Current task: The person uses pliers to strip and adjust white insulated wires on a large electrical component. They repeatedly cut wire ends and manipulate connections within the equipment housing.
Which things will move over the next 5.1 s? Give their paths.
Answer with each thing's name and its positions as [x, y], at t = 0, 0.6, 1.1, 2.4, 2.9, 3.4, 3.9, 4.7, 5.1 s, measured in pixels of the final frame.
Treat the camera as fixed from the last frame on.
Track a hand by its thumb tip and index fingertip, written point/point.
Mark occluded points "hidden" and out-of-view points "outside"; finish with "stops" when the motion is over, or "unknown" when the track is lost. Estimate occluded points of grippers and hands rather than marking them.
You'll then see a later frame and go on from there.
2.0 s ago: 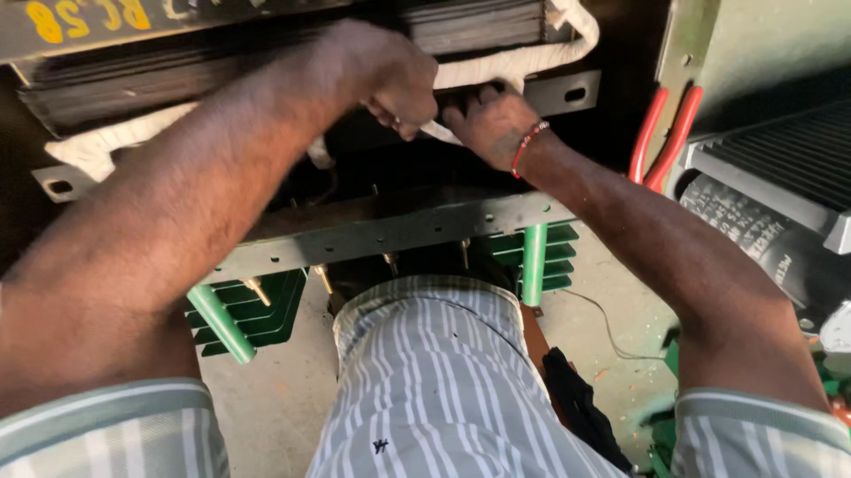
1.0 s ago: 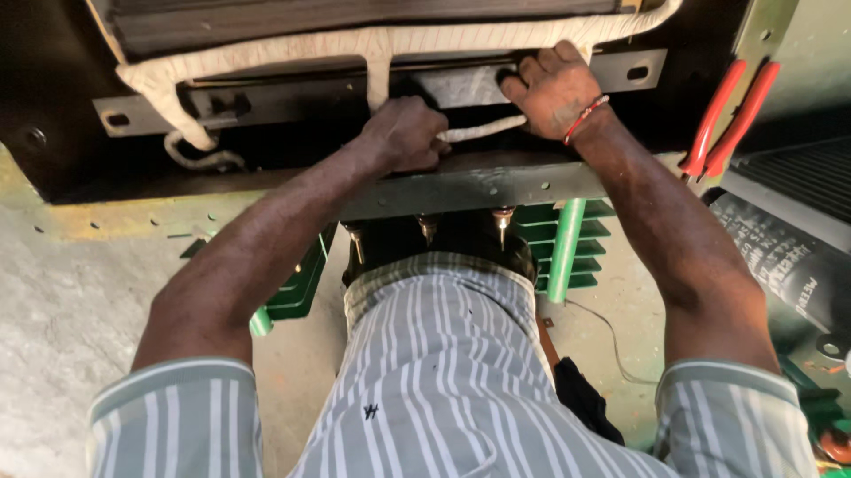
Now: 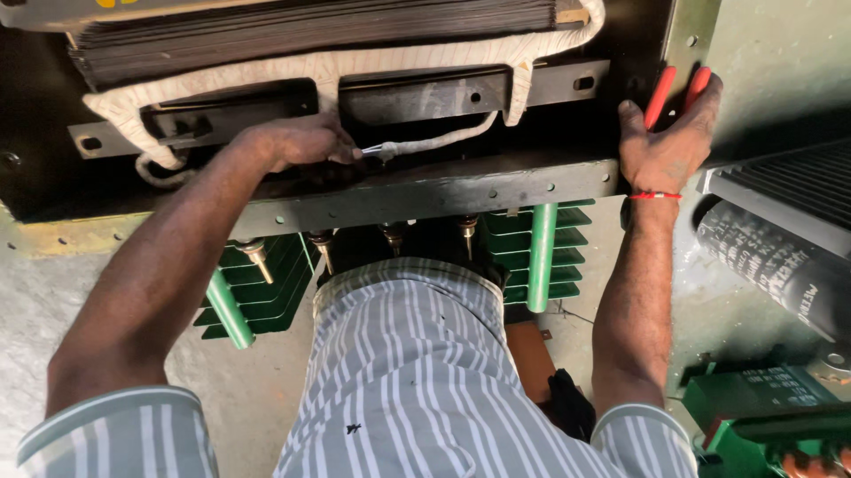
red-handled pliers: [673, 109] [547, 215] [368, 113] [154, 34] [256, 167] [347, 129] [485, 213] [580, 282] [546, 262]
white insulated wire lead: [428, 143] [422, 169] [421, 170] [418, 174] [390, 188] [424, 177] [439, 163] [398, 145] [409, 149]
left hand: [357, 161]/[355, 157] [358, 190]/[355, 190] [363, 189]/[365, 197] [369, 198]/[365, 198] [370, 191]/[371, 191] [368, 191]/[371, 194] [383, 196]/[382, 197] [379, 161]/[291, 132] [374, 148]/[369, 114]
right hand: [630, 127]/[726, 92] [594, 229]/[659, 205] [493, 154]/[516, 106] [371, 136]/[353, 44] [405, 165]/[422, 145] [423, 194]/[453, 141] [526, 262]/[668, 176] [562, 236]/[604, 214] [524, 218]/[554, 203]

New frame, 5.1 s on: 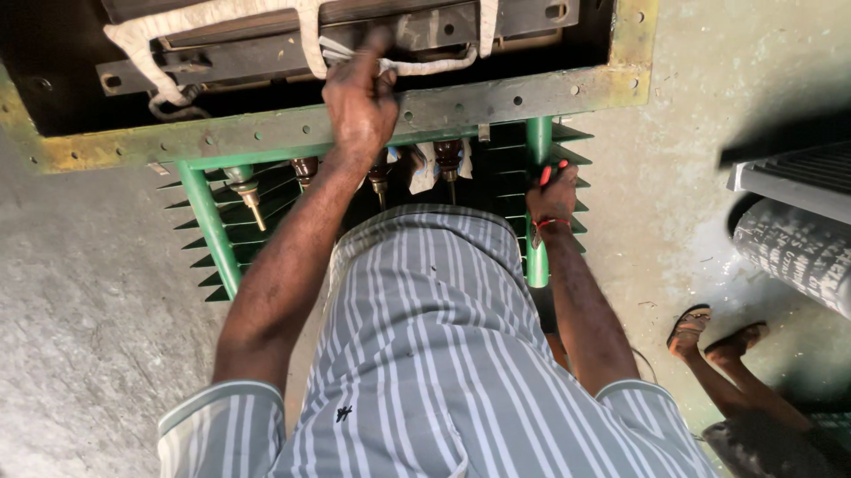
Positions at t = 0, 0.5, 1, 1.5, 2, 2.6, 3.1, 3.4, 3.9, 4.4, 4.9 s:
red-handled pliers: [548, 183] [532, 187] [537, 202] [591, 204] [565, 193] [564, 224] stops
white insulated wire lead: [410, 68] [421, 63] [424, 77] [414, 72] [431, 87] [408, 74] [399, 70] [402, 73] [393, 70] [390, 76] [408, 71]
left hand: [377, 70]/[370, 21] [411, 32]/[430, 26] [410, 31]/[413, 34] [346, 95]/[384, 14] [410, 97]/[405, 94] [411, 91]/[412, 87] [391, 81]/[392, 57] [396, 82]/[402, 70] [368, 76]/[354, 49] [368, 75]/[344, 69] [371, 53]/[370, 44]
right hand: [535, 176]/[565, 159] [509, 174]/[549, 163] [531, 181]/[568, 169] [565, 162]/[617, 159] [536, 153]/[551, 145] [379, 106]/[394, 64] [400, 77]/[393, 55] [408, 86]/[400, 70] [406, 87]/[407, 65] [401, 87]/[400, 64] [445, 72]/[428, 24]

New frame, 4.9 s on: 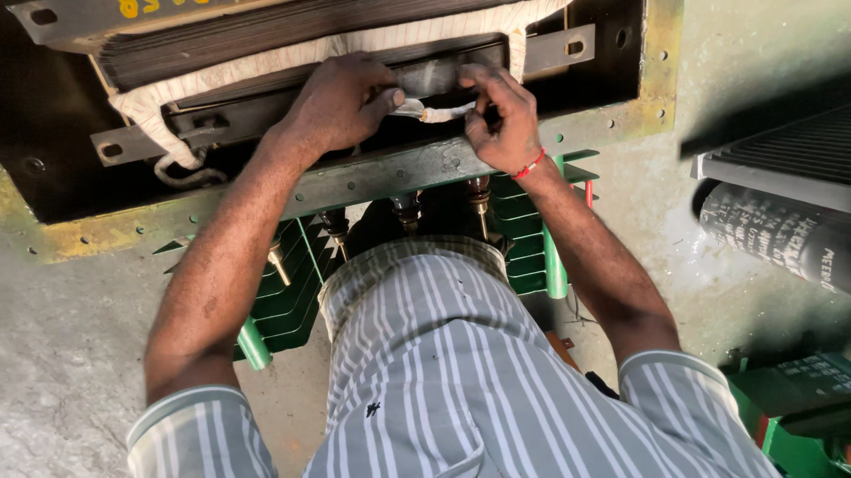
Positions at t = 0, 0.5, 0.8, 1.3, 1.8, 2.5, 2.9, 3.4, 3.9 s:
white insulated wire lead: [439, 114] [438, 109] [427, 110] [416, 110] [426, 122] [455, 103] [477, 119] [471, 95] [449, 110]
left hand: [401, 100]/[395, 90] [420, 126]/[420, 110] [410, 139]/[399, 140] [452, 140]/[445, 144] [403, 122]/[395, 114] [427, 132]/[420, 131] [448, 146]/[439, 134] [431, 137]/[425, 126] [422, 111]/[432, 107]
right hand: [474, 112]/[461, 70] [458, 122]/[447, 87] [436, 127]/[437, 105] [446, 135]/[416, 119] [439, 102]/[461, 123] [469, 42]/[480, 84] [493, 70]/[488, 114] [504, 41]/[495, 79] [504, 35]/[489, 67]

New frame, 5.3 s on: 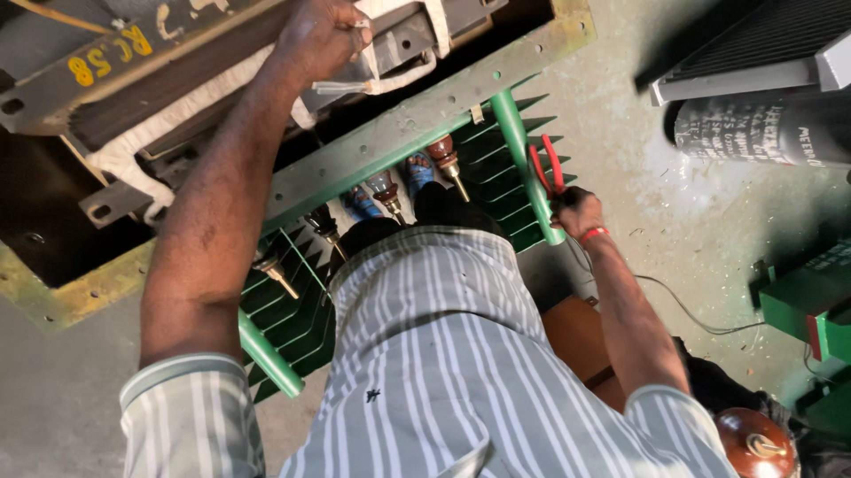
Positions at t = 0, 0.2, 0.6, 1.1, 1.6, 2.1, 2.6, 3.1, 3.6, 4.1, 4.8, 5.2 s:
red-handled pliers: [551, 179] [560, 211] [484, 199] [460, 138] [530, 200] [530, 168] [454, 154] [445, 155] [423, 137] [424, 146] [484, 189] [533, 248]
white insulated wire lead: [392, 84] [390, 82] [390, 82] [390, 82] [397, 92] [392, 96] [392, 94] [390, 91] [370, 89] [367, 88] [388, 68] [388, 68]
left hand: [373, 28]/[365, 28] [401, 16]/outside [512, 188]/[513, 152] [482, 132]/[470, 116] [383, 106]/[369, 102] [408, 101]/[390, 96] [430, 93]/[411, 84] [427, 94]/[410, 79] [428, 104]/[407, 83] [433, 111]/[408, 90] [570, 92]/[550, 95] [442, 183]/[441, 163]
right hand: [555, 204]/[561, 194] [577, 234]/[586, 203] [553, 194]/[577, 147] [468, 202]/[468, 184] [517, 271]/[483, 182] [491, 222]/[485, 163] [446, 191]/[472, 182] [436, 192]/[457, 170] [412, 187]/[435, 157] [427, 186]/[464, 138] [470, 253]/[466, 202] [514, 275]/[519, 247]

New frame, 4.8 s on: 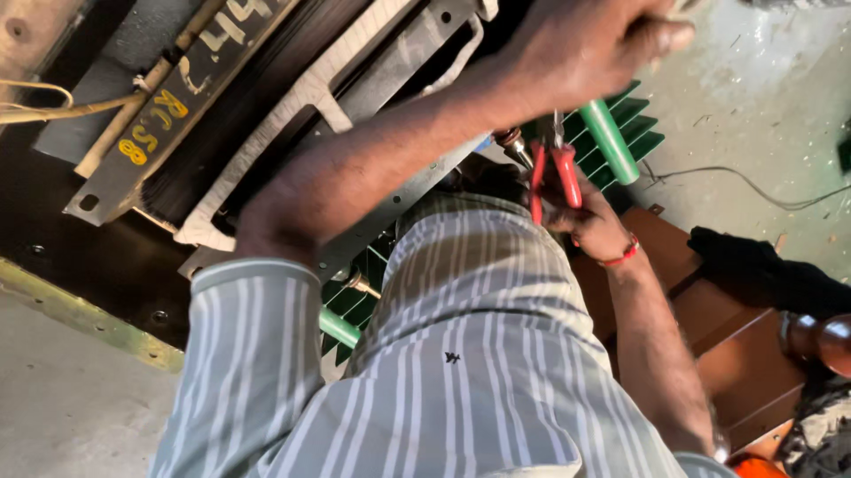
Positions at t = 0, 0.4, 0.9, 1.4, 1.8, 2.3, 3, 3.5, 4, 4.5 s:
red-handled pliers: [556, 159] [614, 206] [581, 124] [541, 101] [506, 69] [471, 11] [425, 33] [415, 46] [402, 38] [384, 61]
white insulated wire lead: [449, 74] [449, 74] [438, 81] [439, 78] [423, 74] [405, 90] [419, 97] [432, 93] [428, 94] [422, 124]
left hand: [668, 40]/[638, 45] [518, 176]/[511, 152] [365, 127]/[359, 128] [368, 138]/[369, 131] [384, 110]/[388, 106] [382, 73]/[381, 60] [377, 82]/[380, 68] [369, 86]/[378, 86] [355, 77]/[363, 72] [354, 71]/[347, 54]
right hand: [551, 232]/[537, 176] [598, 239]/[596, 204] [614, 163]/[610, 128] [614, 126]/[596, 102] [593, 85]/[543, 69] [559, 15]/[525, 7] [535, 20]/[462, 16] [498, 14]/[446, 24] [492, 6]/[451, 5] [472, 31]/[435, 19]

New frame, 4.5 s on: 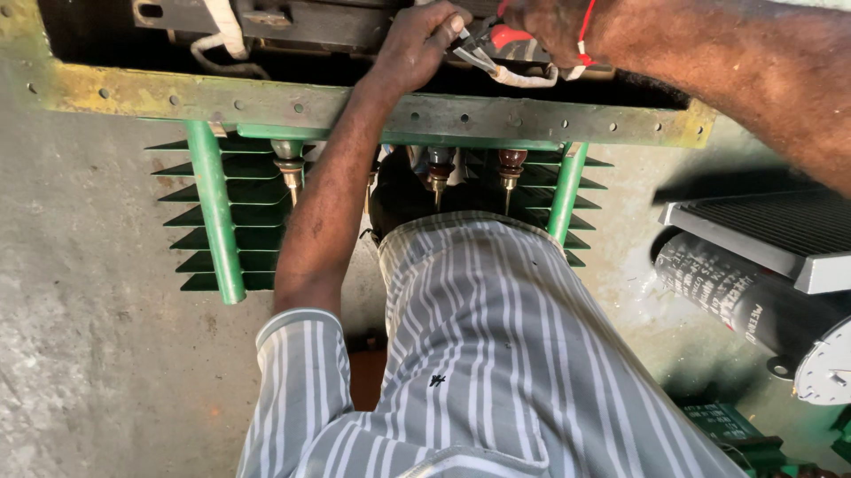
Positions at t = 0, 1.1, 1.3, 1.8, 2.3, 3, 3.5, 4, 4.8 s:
red-handled pliers: [497, 33] [498, 29] [497, 30] [498, 25] [609, 208] [549, 254] [581, 248] [602, 126] [531, 53]
white insulated wire lead: [511, 77] [535, 76] [535, 76] [535, 76] [535, 76] [525, 78] [516, 76] [536, 65] [536, 65]
left hand: [470, 19]/[473, 6] [586, 39]/outside [587, 17]/outside [577, 17]/outside [483, 72]/outside [440, 67]/[447, 48] [453, 84]/[463, 62] [458, 93]/[460, 6] [533, 109]/outside
right hand: [571, 73]/[553, 44] [592, 50]/outside [591, 62]/outside [610, 53]/[635, 0] [598, 256]/[582, 232] [562, 296]/[561, 268] [580, 296]/[583, 281] [638, 188]/[627, 171] [582, 85]/[557, 51]

